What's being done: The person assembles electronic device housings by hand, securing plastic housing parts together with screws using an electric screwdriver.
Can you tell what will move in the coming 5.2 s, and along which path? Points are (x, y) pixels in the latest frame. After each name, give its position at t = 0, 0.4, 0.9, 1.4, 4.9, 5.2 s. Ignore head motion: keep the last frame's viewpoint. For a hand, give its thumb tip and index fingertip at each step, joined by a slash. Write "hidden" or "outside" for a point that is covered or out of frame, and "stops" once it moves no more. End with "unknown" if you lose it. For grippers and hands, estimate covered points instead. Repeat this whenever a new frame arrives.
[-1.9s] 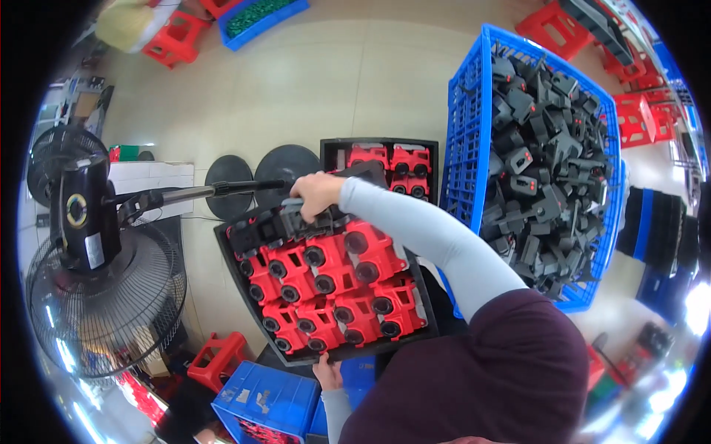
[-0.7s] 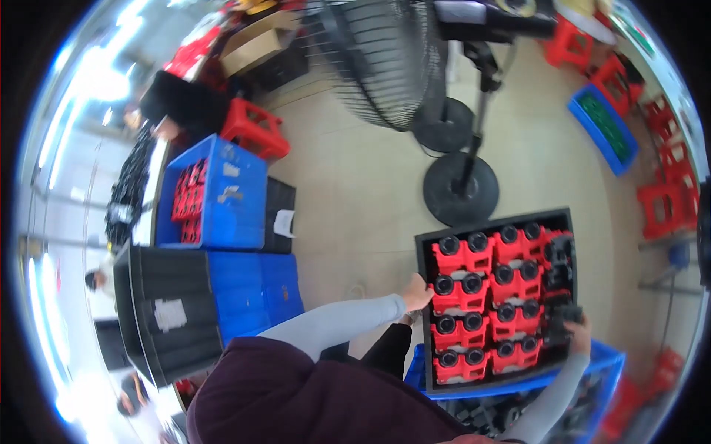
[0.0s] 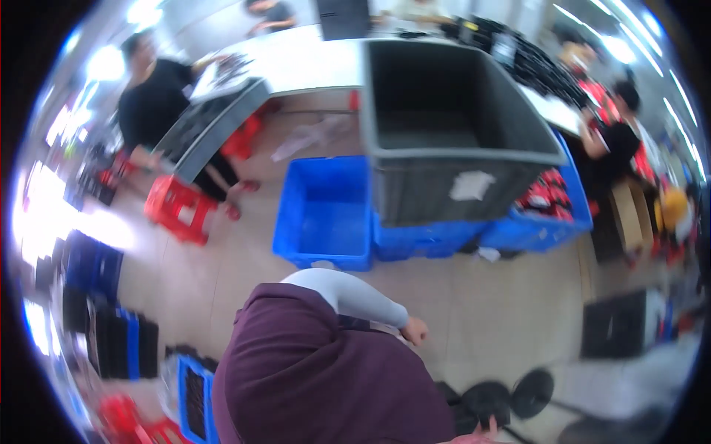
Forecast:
black toy car chassis: (400, 397) (392, 255) (269, 163) (273, 90) hidden hidden
left hand: (416, 347)/(418, 342) (282, 285)/(283, 282) (215, 304)/(216, 303) (190, 287)/(192, 287) (109, 309)/(113, 313) (103, 294)/(106, 292)
right hand: (491, 414)/(504, 404) (394, 258)/(388, 238) (272, 164)/(272, 162) (272, 91)/(274, 89) (118, 262)/(119, 259) (113, 254)/(118, 255)

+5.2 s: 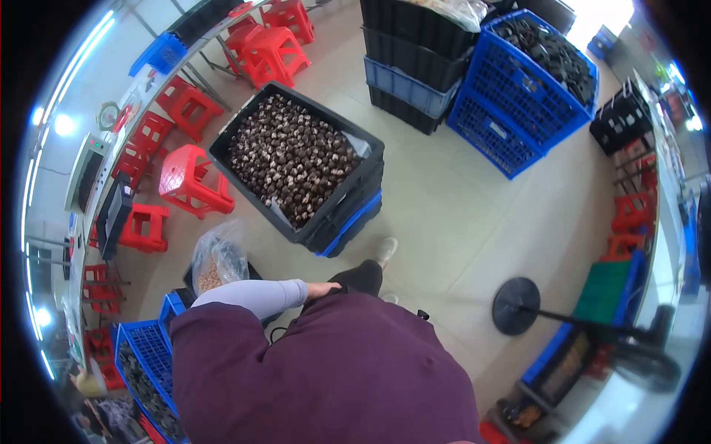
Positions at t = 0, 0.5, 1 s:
left hand: (340, 288)/(342, 299) (412, 186)/(409, 189) (362, 109)/(361, 111)
right hand: (423, 347)/(425, 339) (525, 109)/(510, 107) outside

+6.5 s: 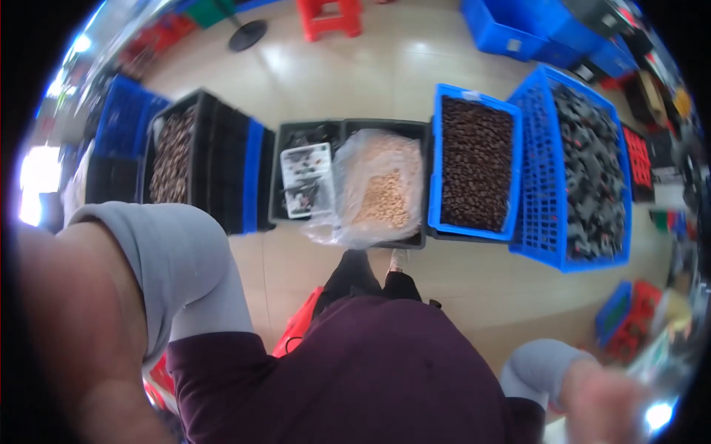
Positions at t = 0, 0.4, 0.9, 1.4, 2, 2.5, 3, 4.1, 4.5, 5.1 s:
white tray of wired parts: (308, 180) (308, 180) (308, 180) (308, 180) (308, 180) (308, 180) (308, 180) (291, 178) (360, 179) (361, 173)

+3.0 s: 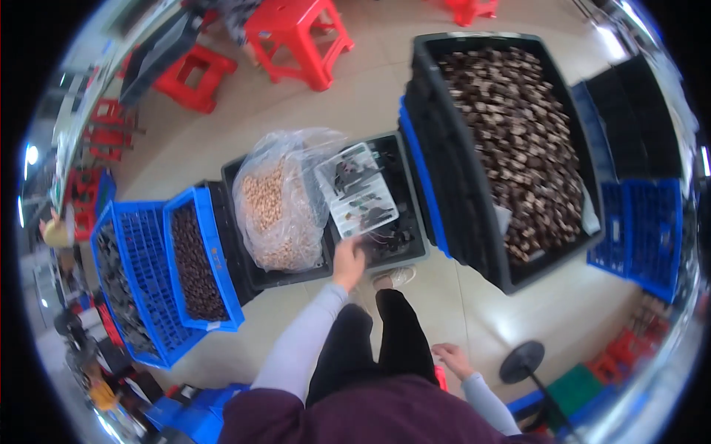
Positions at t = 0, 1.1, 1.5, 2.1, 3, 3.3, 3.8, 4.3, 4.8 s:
white tray of wired parts: (357, 190) (374, 192) (298, 215) (303, 224) stops
grey housing with yellow sticker: hidden hidden (384, 214) (384, 214) (382, 244) (362, 277) (351, 283) (323, 305) (328, 301)
grey housing with yellow sticker: hidden hidden (371, 213) (371, 213) (371, 242) (371, 252) (370, 254) (334, 292) (338, 291)
grey housing with yellow sticker: hidden hidden (353, 208) (353, 208) (353, 208) (353, 208) (353, 208) (354, 207) (369, 222)
left hand: (359, 250)/(358, 236) (357, 235)/(348, 224) (281, 256)/(278, 251) (275, 260)/(271, 257) (378, 262)/(362, 248) (365, 282)/(358, 271) (353, 290)/(351, 275) (322, 298)/(322, 281) (318, 303)/(323, 274)
right hand: (432, 345)/(432, 341) (414, 208)/(416, 202) (328, 226)/(331, 213) (390, 221)/(390, 203) (388, 249)/(382, 236) (376, 257)/(366, 243) (371, 262)/(362, 243) (353, 220)/(348, 210) (366, 238)/(364, 226)

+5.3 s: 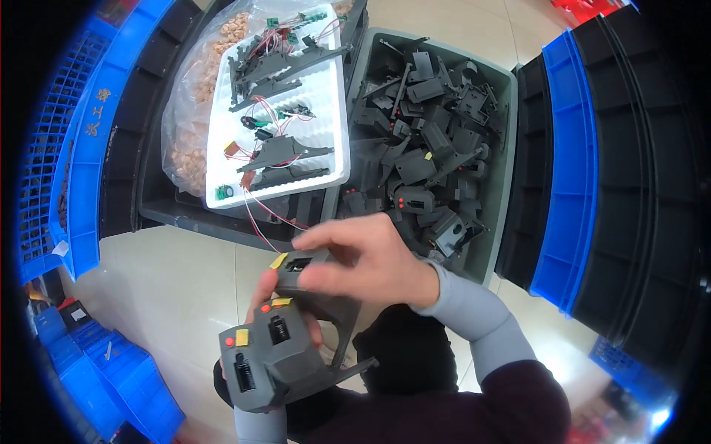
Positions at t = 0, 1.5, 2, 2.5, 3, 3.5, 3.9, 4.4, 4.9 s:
grey housing with yellow sticker: (247, 369) (150, 384) (154, 386) (156, 391) (152, 383) (153, 385) (154, 386) (157, 383) (153, 377)
grey housing with yellow sticker: (289, 344) (165, 340) (170, 340) (170, 344) (168, 339) (171, 339) (171, 333) (177, 331) (176, 329)
grey housing with yellow sticker: (311, 277) (186, 265) (192, 261) (191, 266) (190, 261) (191, 266) (192, 251) stops
grey housing with two orange buttons: (414, 200) (414, 200) (414, 200) (414, 200) (428, 196) (456, 200) (424, 233) hidden hidden
grey housing with two orange buttons: (354, 204) (354, 204) (354, 204) (354, 204) (354, 204) (354, 204) (354, 204) (361, 206) (393, 219)
left hand: (234, 313)/(287, 276) (139, 305)/(145, 265) (140, 317)/(147, 268) (137, 317)/(144, 266) (136, 306)/(147, 256) (143, 306)/(148, 263) (141, 321)/(143, 258) (141, 325)/(145, 258) (141, 315)/(145, 254)
right hand: (314, 257)/(306, 231) (387, 224)/(384, 214) (407, 227)/(423, 201) (391, 241)/(384, 220) (453, 193)/(447, 188) (459, 204)/(451, 193) (437, 214)/(435, 202) (358, 217)/(369, 192) (392, 241)/(415, 205)

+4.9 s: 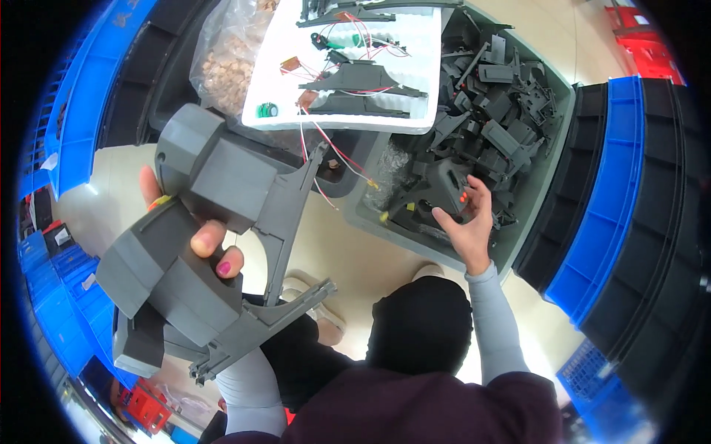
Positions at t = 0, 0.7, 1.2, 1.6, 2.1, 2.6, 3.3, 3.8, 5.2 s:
grey housing with yellow sticker: (140, 342) (145, 325) (144, 305) hidden hidden hidden hidden hidden hidden
grey housing with yellow sticker: (172, 270) (176, 263) (182, 243) (212, 286) hidden hidden outside outside hidden
grey housing with yellow sticker: (220, 172) (222, 169) (238, 154) (232, 216) hidden hidden outside outside hidden
grey housing with yellow sticker: hidden (465, 77) (519, 121) (546, 148) hidden outside outside outside hidden
left hand: (131, 251)/(153, 163) (135, 254)/(156, 164) (140, 226)/(169, 145) (147, 273)/(204, 180) unknown
right hand: (436, 209)/(468, 178) (464, 85)/(477, 70) (538, 129)/(523, 115) (564, 141)/(535, 125) unknown

